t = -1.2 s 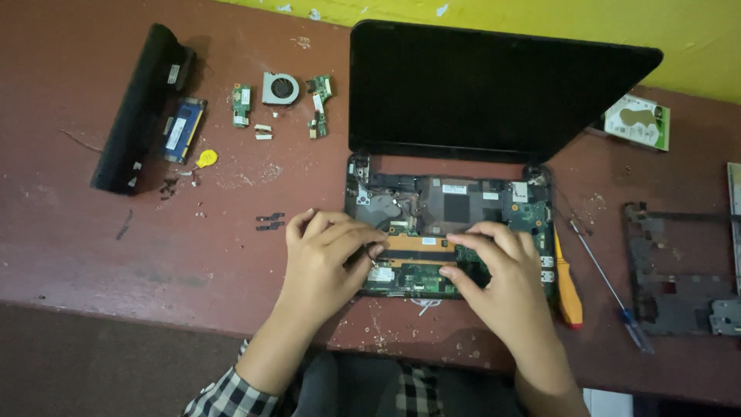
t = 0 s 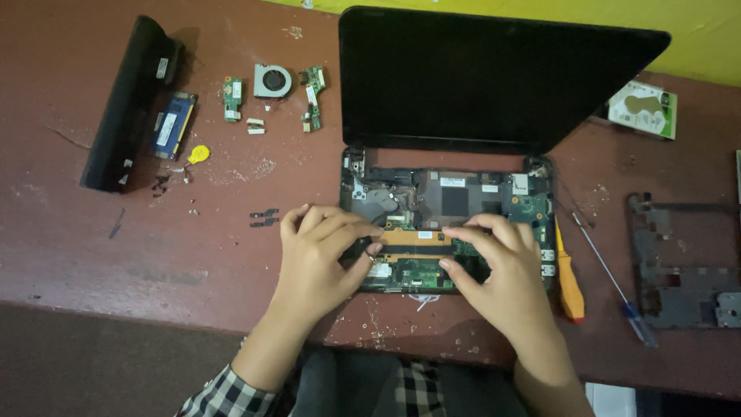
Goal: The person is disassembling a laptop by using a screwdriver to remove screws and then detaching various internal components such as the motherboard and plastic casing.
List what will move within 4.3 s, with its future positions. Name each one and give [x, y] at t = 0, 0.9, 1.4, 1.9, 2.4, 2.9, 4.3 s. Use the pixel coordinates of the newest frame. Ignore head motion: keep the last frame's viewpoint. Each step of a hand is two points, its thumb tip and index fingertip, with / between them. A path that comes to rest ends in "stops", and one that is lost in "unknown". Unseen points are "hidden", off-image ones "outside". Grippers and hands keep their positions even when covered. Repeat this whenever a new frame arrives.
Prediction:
orange-handled screwdriver: [566, 273] [566, 273] [566, 273] [566, 273] [570, 275] [567, 269] [606, 263]
left hand: [373, 245]/[377, 234] [374, 244]/[377, 236] [373, 244]/[378, 236] [364, 251]/[377, 245] [174, 218]/[177, 196] [184, 207]/[184, 201] [227, 251]/[223, 249]
right hand: [446, 262]/[447, 233] [452, 265]/[453, 233] [450, 265]/[453, 231] [545, 281]/[563, 249] [569, 327]/[589, 279] [559, 322]/[579, 283] [621, 301]/[638, 280]

